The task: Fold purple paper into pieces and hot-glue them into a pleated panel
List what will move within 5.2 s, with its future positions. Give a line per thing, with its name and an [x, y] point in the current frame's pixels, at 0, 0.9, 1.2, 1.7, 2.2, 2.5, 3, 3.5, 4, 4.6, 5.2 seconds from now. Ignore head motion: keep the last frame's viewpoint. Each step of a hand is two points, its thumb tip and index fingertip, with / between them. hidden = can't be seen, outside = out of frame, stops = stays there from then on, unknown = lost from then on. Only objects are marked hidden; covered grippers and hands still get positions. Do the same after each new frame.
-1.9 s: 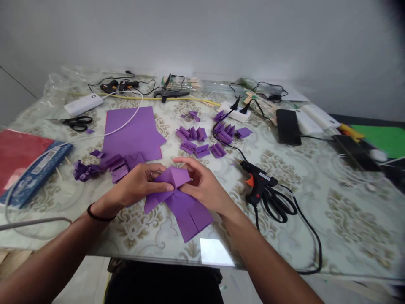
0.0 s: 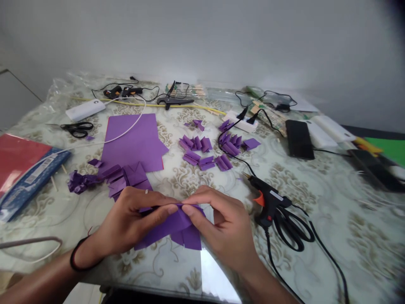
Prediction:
folded purple paper: [175, 224] [179, 213] [178, 214] [179, 212] [179, 211] [177, 207] [178, 206] [177, 204] [176, 217] [175, 220] [173, 217]
left hand: [179, 207]/[190, 210] [179, 206]/[176, 192] [177, 205]/[174, 196] [177, 197]/[174, 194] [177, 199]/[172, 198] [179, 201]/[174, 194] [177, 197]/[172, 188] [177, 196]/[173, 188] [177, 205]/[171, 204] [179, 209]/[173, 207] [178, 206]/[172, 199]
right hand: [184, 204]/[181, 207] [181, 194]/[186, 197] [175, 207]/[176, 195] [173, 213]/[174, 196] [172, 211]/[175, 196] [169, 206]/[172, 198] [174, 194]/[176, 199] [182, 188]/[183, 191] [175, 197]/[178, 188] [182, 190]/[180, 195] [178, 201]/[185, 207]

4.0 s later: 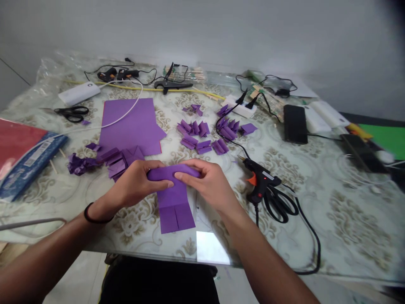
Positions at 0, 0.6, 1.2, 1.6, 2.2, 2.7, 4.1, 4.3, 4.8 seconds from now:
folded purple paper: [173, 193] [173, 195] [171, 193] [174, 189] [171, 191] [172, 199] stops
left hand: [175, 183]/[169, 183] [176, 186]/[170, 185] [175, 183]/[170, 179] [171, 175]/[166, 177] [166, 163]/[162, 177] [173, 173]/[166, 185] [162, 216]/[174, 194] [162, 217]/[174, 195] [162, 220]/[171, 192]
right hand: [172, 175]/[176, 168] [179, 168]/[177, 173] [175, 178]/[181, 184] [181, 174]/[187, 181] [180, 174]/[188, 182] [179, 169]/[186, 186] [213, 202]/[183, 189] [217, 204]/[188, 191] [205, 200]/[179, 185]

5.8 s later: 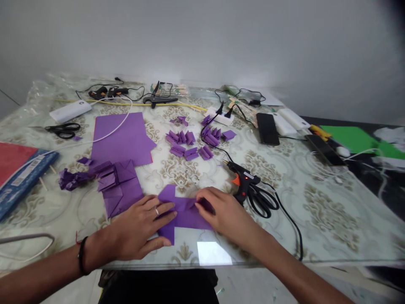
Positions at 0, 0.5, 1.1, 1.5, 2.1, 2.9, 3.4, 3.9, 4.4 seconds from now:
folded purple paper: [179, 214] [181, 212] [183, 207] [184, 207] [184, 206] [184, 206] stops
left hand: [169, 242]/[177, 215] [174, 237]/[178, 218] [175, 228]/[178, 218] [174, 228]/[180, 213] [173, 228]/[181, 215] [172, 228]/[184, 216] [171, 227]/[185, 216] [173, 229]/[185, 215] [185, 241]/[189, 213]
right hand: [199, 203]/[196, 203] [184, 192]/[185, 194] [187, 181]/[185, 172] [197, 199]/[188, 188] [198, 197]/[190, 188] [198, 198]/[194, 192] [197, 202]/[196, 205] [198, 210]/[194, 214] [201, 229]/[194, 231]

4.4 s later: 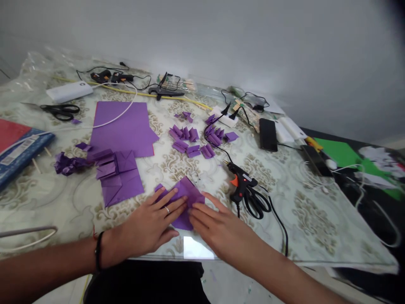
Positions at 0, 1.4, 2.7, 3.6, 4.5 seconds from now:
left hand: [181, 234]/[187, 208] [180, 236]/[187, 208] [179, 236]/[186, 208] [176, 233]/[183, 208] [167, 226]/[181, 205]
right hand: [198, 224]/[191, 225] [186, 179]/[181, 183] [181, 183]/[180, 182] [181, 181]/[179, 183] [176, 182]/[174, 184]

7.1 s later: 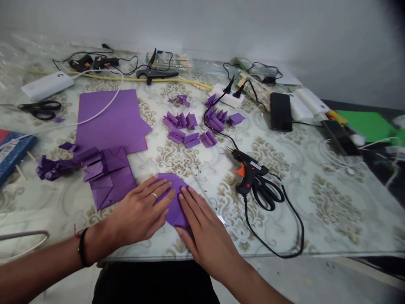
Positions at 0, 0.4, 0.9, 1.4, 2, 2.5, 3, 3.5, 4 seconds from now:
left hand: [169, 208]/[176, 193] [171, 204]/[176, 194] [177, 207]/[184, 193] [178, 214]/[192, 198] [179, 218]/[189, 205] [180, 223]/[188, 208] stops
right hand: [178, 225]/[179, 193] [184, 229]/[180, 204] [192, 238]/[183, 216] [194, 215]/[188, 195] [208, 231]/[195, 212] [207, 212]/[193, 195] [214, 223]/[199, 212] [201, 194]/[186, 186] [196, 186]/[176, 177]

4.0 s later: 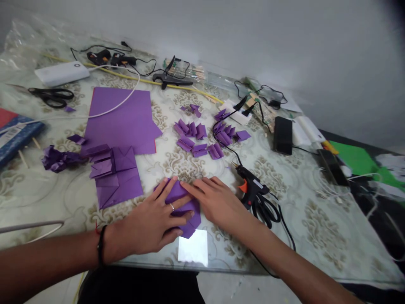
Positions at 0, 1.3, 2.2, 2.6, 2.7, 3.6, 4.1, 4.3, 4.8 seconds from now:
folded purple paper: [182, 207] [178, 211] [171, 207] [169, 221] [172, 226] [173, 208] [175, 207] [177, 203] [177, 210]
left hand: [183, 234]/[192, 217] [167, 203]/[173, 198] [177, 191]/[169, 180] [172, 192]/[174, 190] [171, 195]/[175, 196] [176, 194]/[173, 196] [174, 191]/[171, 198] [175, 192]/[165, 189] [181, 204]/[181, 195]
right hand: [199, 195]/[180, 184] [184, 191]/[176, 180] [183, 185]/[183, 182] [185, 191]/[181, 191] [190, 192]/[184, 195] [179, 192]/[181, 199] [178, 192]/[178, 198] [180, 192]/[185, 194] [177, 202]/[187, 204]

